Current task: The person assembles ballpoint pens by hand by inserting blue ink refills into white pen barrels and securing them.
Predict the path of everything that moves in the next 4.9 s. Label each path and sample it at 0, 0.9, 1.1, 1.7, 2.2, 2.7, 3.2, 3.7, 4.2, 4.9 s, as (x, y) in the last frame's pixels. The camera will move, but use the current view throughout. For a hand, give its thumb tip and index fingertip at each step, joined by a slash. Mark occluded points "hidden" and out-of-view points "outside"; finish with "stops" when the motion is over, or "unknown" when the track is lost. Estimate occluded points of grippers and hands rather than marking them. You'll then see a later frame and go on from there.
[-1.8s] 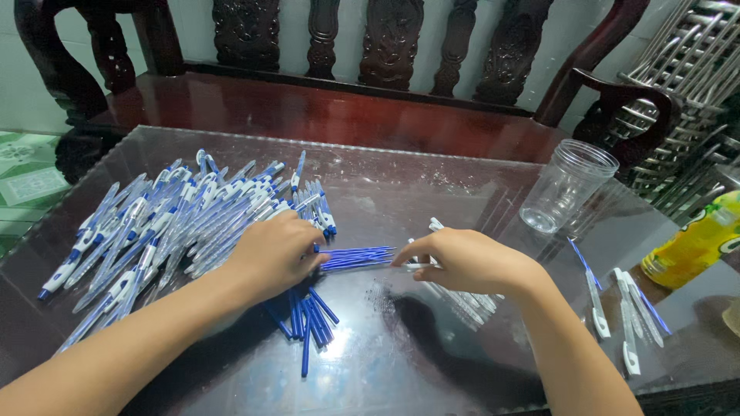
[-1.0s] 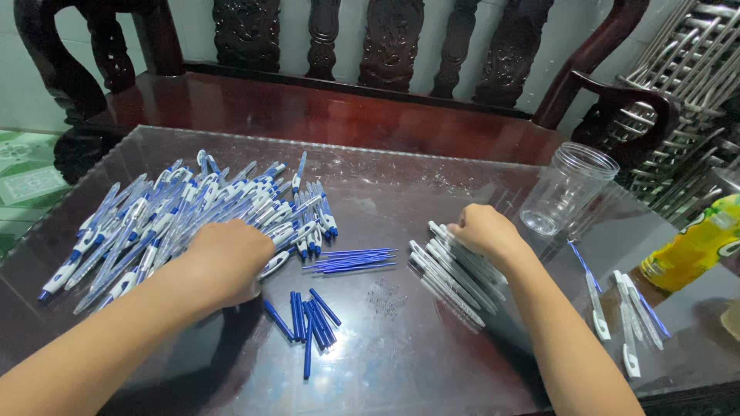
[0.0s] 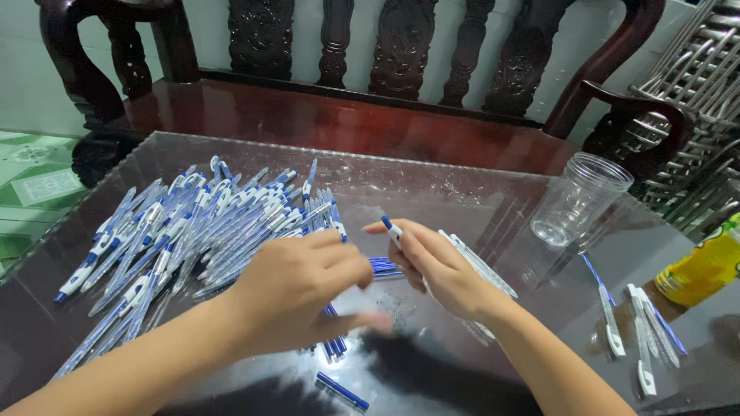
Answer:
clear pen with white grip: (401, 240) (380, 272) (375, 281) (370, 279) (383, 257) (394, 240) (420, 235) (411, 256) (439, 273) (468, 231)
short blue tube: (342, 391) (309, 327) (309, 321) hidden hidden hidden hidden hidden hidden hidden
short blue tube: hidden hidden hidden hidden (356, 257) (355, 247) (318, 298) hidden hidden hidden
thin blue ink refill: hidden hidden hidden hidden hidden hidden (382, 228) (365, 254) (359, 251) (356, 258)
left hand: (388, 328)/(353, 293) (296, 339)/(311, 337) (309, 341)/(321, 323) (352, 278)/(337, 288) (344, 253)/(323, 289) (342, 248)/(320, 275) (321, 302)/(286, 311) (357, 315)/(335, 300) (315, 245)/(317, 249) (287, 273)/(285, 246)
right hand: (402, 232)/(366, 233) (373, 274)/(367, 274) (370, 287)/(373, 292) (369, 284)/(352, 275) (391, 253)/(368, 251) (399, 238)/(383, 233) (424, 231)/(403, 228) (403, 248)/(384, 255) (423, 279)/(410, 277) (478, 243)/(467, 228)

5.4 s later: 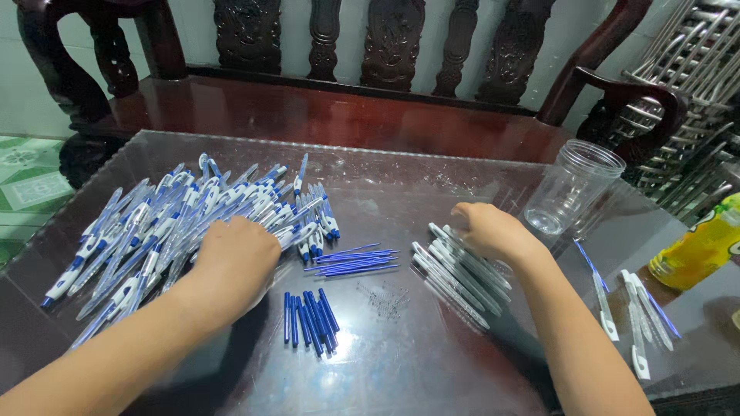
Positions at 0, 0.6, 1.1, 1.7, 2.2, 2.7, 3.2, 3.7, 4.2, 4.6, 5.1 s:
clear pen with white grip: (475, 228) (509, 248) (509, 248) (509, 248) (509, 248) (509, 248) (509, 248) (509, 248) (509, 248) (509, 248) hidden
clear pen with white grip: (277, 275) (332, 247) (391, 216) (363, 261) (357, 269) (386, 243) (410, 223) (404, 241) (413, 248) (435, 265) (462, 216)
short blue tube: hidden hidden hidden hidden hidden (341, 251) (316, 296) (326, 318) (333, 308) stops
thin blue ink refill: hidden hidden hidden hidden hidden hidden (376, 216) (364, 234) (362, 244) (357, 243) (349, 251)
left hand: (256, 261)/(254, 265) (345, 248)/(336, 271) (349, 252)/(328, 246) (331, 259)/(321, 269) (342, 269)/(326, 271) (325, 252)/(314, 281) (306, 309)/(283, 305) (333, 330)/(299, 325) (315, 242)/(318, 247) (307, 243)/(308, 248) (285, 246)/(274, 245)
right hand: (463, 232)/(455, 216) (361, 258)/(362, 251) (390, 220)/(472, 149) (380, 261)/(374, 258) (369, 270)/(351, 264) (394, 247)/(361, 242) (419, 228)/(396, 220) (403, 245)/(386, 236) (410, 251)/(385, 240) (430, 281)/(407, 271) (466, 225)/(461, 215)

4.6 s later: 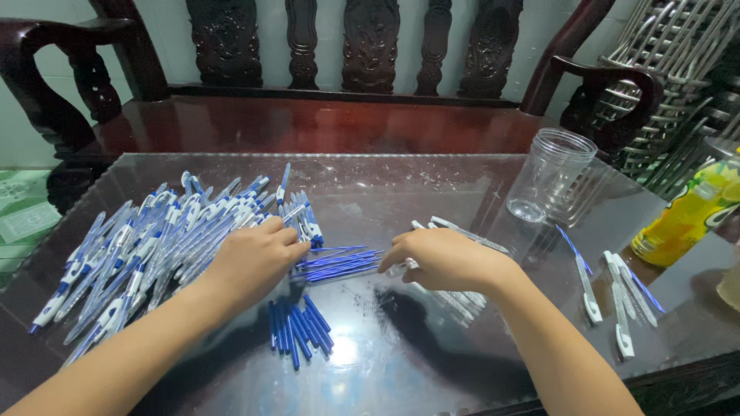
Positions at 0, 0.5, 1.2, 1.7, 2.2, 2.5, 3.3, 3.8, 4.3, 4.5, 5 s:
clear pen with white grip: (410, 263) (439, 214) (449, 231) (473, 251) (473, 251) (473, 251) hidden hidden hidden hidden hidden
clear pen with white grip: hidden hidden (262, 263) (335, 247) (349, 267) (344, 280) (393, 228) (390, 242) (389, 246) (380, 258) (406, 259)
short blue tube: hidden hidden hidden (347, 222) (332, 263) (330, 282) (326, 308) (324, 322) (317, 320) (318, 318) (319, 313)
thin blue ink refill: hidden hidden hidden hidden hidden hidden (363, 225) (359, 242) (359, 247) (343, 258) (331, 251)
left hand: (288, 252)/(290, 258) (264, 257)/(253, 257) (252, 286)/(234, 283) (330, 281)/(310, 280) (333, 275)/(327, 262) (337, 295)/(308, 290) (303, 306)/(278, 309) (315, 352)/(288, 340) (324, 360)/(291, 331) (331, 277)/(328, 258) (278, 251)/(275, 254)
right hand: (407, 280)/(385, 271) (443, 222)/(438, 213) (438, 225)/(455, 231) (348, 270)/(331, 260) (361, 263)/(347, 291) (354, 284)/(353, 291) (394, 233)/(369, 226) (390, 243)/(365, 241) (386, 247)/(365, 247) (372, 263)/(343, 259) (408, 267)/(383, 261)

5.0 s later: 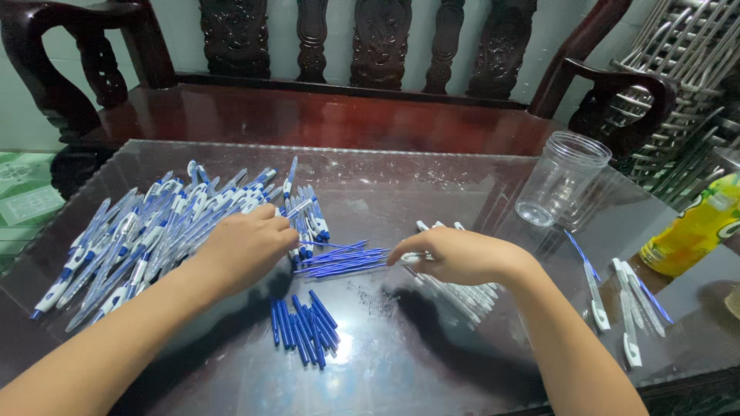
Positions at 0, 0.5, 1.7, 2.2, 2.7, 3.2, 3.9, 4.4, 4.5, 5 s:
clear pen with white grip: (415, 257) (420, 266) hidden (479, 238) (479, 238) (479, 238) hidden hidden hidden hidden
clear pen with white grip: hidden hidden hidden (279, 225) (342, 256) (347, 268) (396, 230) (396, 236) stops
short blue tube: hidden hidden hidden hidden (308, 218) (334, 269) hidden hidden hidden (322, 322)
left hand: (282, 244)/(280, 246) (305, 253)/(298, 250) (272, 257)/(263, 255) (275, 222)/(268, 215) (327, 234)/(324, 215) (344, 282)/(301, 284) (274, 201)/(249, 235) (328, 322)/(306, 319) (330, 329)/(305, 322) (345, 352)/(301, 314)
right hand: (414, 265)/(388, 258) (420, 279)/(399, 262) (420, 215)/(420, 202) (350, 306)/(350, 295) (358, 261)/(319, 251) (353, 269)/(339, 274) (390, 231)/(367, 225) (390, 235)/(370, 238) (388, 238)/(370, 238) (388, 242)/(372, 245)

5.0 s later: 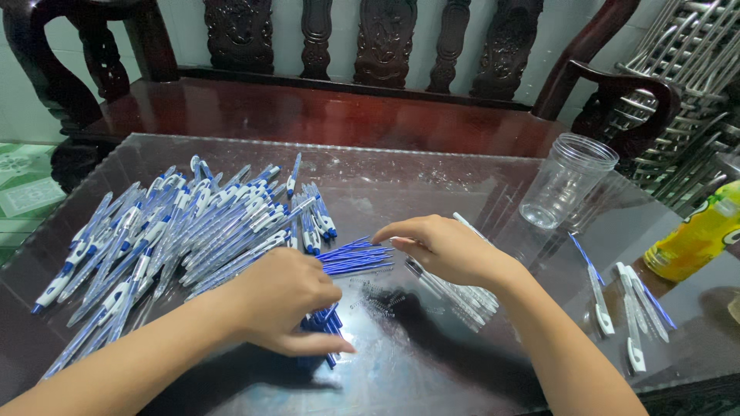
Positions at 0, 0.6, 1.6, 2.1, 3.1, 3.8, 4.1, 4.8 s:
clear pen with white grip: (402, 240) (406, 245) (461, 205) (466, 222) (483, 242) hidden hidden hidden
clear pen with white grip: hidden hidden hidden (277, 238) (356, 252) (385, 221) (413, 217) (411, 230)
thin blue ink refill: (358, 244) (351, 246) (340, 248) hidden hidden hidden hidden hidden
short blue tube: hidden hidden hidden hidden hidden (323, 215) (316, 207) (307, 317)
thin blue ink refill: hidden hidden hidden hidden hidden (356, 217) (380, 213) (378, 227)
left hand: (350, 351)/(306, 312) (312, 238)/(313, 247) (288, 242)/(283, 225) (264, 249)/(260, 239) (326, 259)/(349, 244) (301, 206)/(294, 240) (291, 212)/(294, 238) (328, 327)/(292, 325)
right hand: (394, 242)/(377, 244) (402, 246)/(377, 247) (478, 213)/(458, 196) (466, 223)/(462, 210) (368, 249)/(345, 235) (405, 224)/(368, 212) (428, 215)/(393, 209) (422, 226)/(396, 228)

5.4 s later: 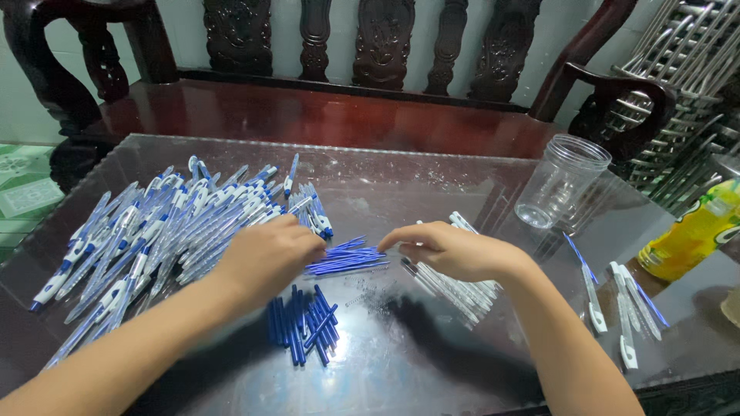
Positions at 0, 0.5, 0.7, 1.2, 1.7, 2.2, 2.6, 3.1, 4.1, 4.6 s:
clear pen with white grip: (410, 245) (424, 257) (424, 261) (452, 202) (467, 222) (475, 230) (486, 241) (486, 241) hidden hidden
clear pen with white grip: hidden hidden hidden (273, 241) (270, 243) (306, 218) (352, 246) (347, 255) (391, 227) (384, 248)
thin blue ink refill: (358, 248) (337, 247) (339, 247) (339, 247) hidden hidden hidden hidden hidden hidden
short blue tube: hidden hidden hidden hidden hidden hidden (332, 244) (332, 255) (351, 320) (360, 352)
thin blue ink refill: hidden hidden hidden hidden hidden hidden hidden hidden (366, 224) (352, 242)
left hand: (319, 255)/(316, 252) (304, 244)/(299, 243) (286, 244)/(284, 232) (267, 237)/(257, 223) (255, 223)/(249, 220) (318, 228)/(320, 182) (329, 259)/(348, 225) (331, 256)/(314, 267) (300, 321)/(282, 310) (348, 285)/(343, 244)
right hand: (401, 243)/(378, 244) (418, 262)/(406, 257) (418, 266)/(409, 259) (460, 216)/(446, 199) (473, 225)/(464, 212) (393, 220)/(378, 198) (377, 248)/(347, 225) (359, 258)/(365, 257) (404, 231)/(373, 222) (380, 252)/(356, 249)

